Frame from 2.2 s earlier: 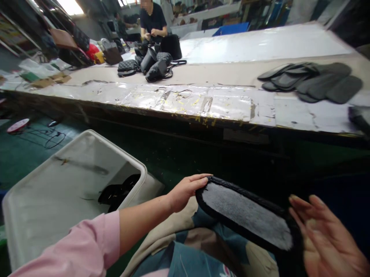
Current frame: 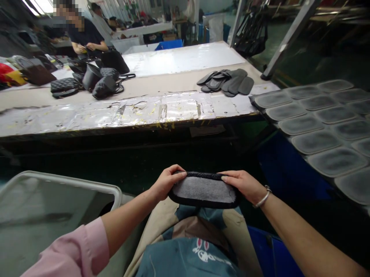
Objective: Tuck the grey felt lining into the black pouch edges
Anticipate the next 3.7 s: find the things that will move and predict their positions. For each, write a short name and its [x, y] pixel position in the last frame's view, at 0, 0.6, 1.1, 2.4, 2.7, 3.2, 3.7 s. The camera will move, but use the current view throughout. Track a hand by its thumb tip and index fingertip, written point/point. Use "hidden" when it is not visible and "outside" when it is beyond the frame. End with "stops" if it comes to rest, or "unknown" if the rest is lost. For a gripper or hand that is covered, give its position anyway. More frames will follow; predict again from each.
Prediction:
left hand: [187, 174]/[187, 175] [193, 182]/[198, 176] [195, 206]/[201, 173] [195, 195]/[201, 175] [195, 193]/[200, 175] stops
right hand: [221, 179]/[215, 176] [217, 184]/[209, 176] [218, 200]/[212, 173] [235, 179]/[225, 176] [230, 176]/[223, 176] [220, 175]/[219, 178] [215, 176]/[217, 178]

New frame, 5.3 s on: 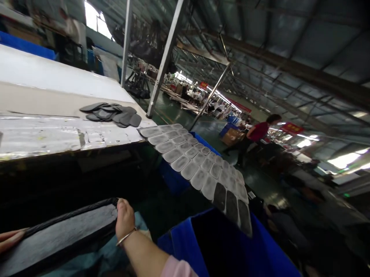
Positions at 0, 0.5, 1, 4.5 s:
black pouch with grey felt lining: [64, 239] [75, 236] [90, 232] [75, 227]
right hand: [121, 197]/[110, 198] [114, 192]/[103, 199] [111, 211]/[111, 208] unknown

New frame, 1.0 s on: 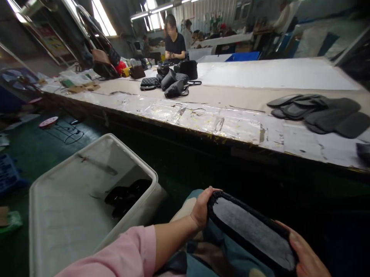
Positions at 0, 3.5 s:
black pouch with grey felt lining: [252, 232] [243, 212]
left hand: [212, 186]/[223, 192] [190, 244]/[195, 252]

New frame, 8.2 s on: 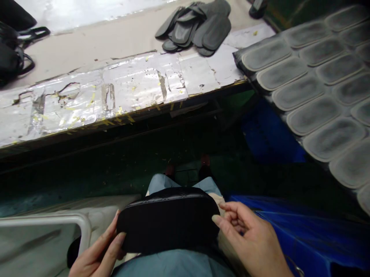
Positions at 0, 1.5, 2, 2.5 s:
black oval panel: [168, 223] [170, 223] [176, 223] [179, 222]
left hand: [122, 234]/[117, 215] [124, 237]/[116, 212] [122, 237]/[120, 213] [124, 235]/[124, 209]
right hand: [218, 218]/[219, 210] [221, 224]/[217, 203] [218, 228]/[216, 206] [218, 225]/[217, 205]

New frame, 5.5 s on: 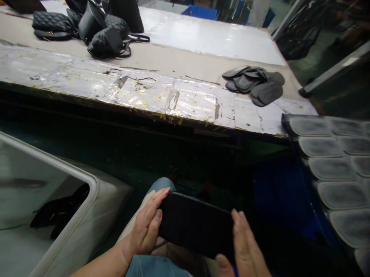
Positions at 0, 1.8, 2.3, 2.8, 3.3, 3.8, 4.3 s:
black oval panel: [195, 226] [201, 224] [207, 228] [203, 226] [188, 237] [204, 225] [201, 223]
left hand: [158, 214]/[166, 194] [156, 201]/[164, 193] [150, 194]/[168, 188] [160, 203]/[171, 184] outside/[180, 240] [156, 200]/[164, 182] [169, 190]/[177, 190]

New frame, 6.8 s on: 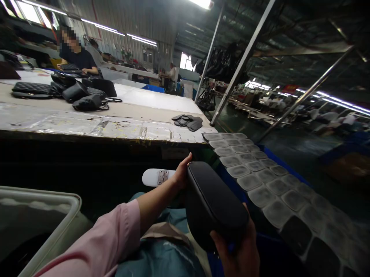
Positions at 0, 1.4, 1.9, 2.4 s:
black pouch with grey felt lining: [202, 215] [138, 202] [47, 255] [97, 240]
black oval panel: [217, 194] [144, 195] [61, 235] [110, 217]
left hand: [192, 155]/[204, 164] [103, 144]/[153, 151] [33, 255]/[83, 179] [48, 208]/[61, 200]

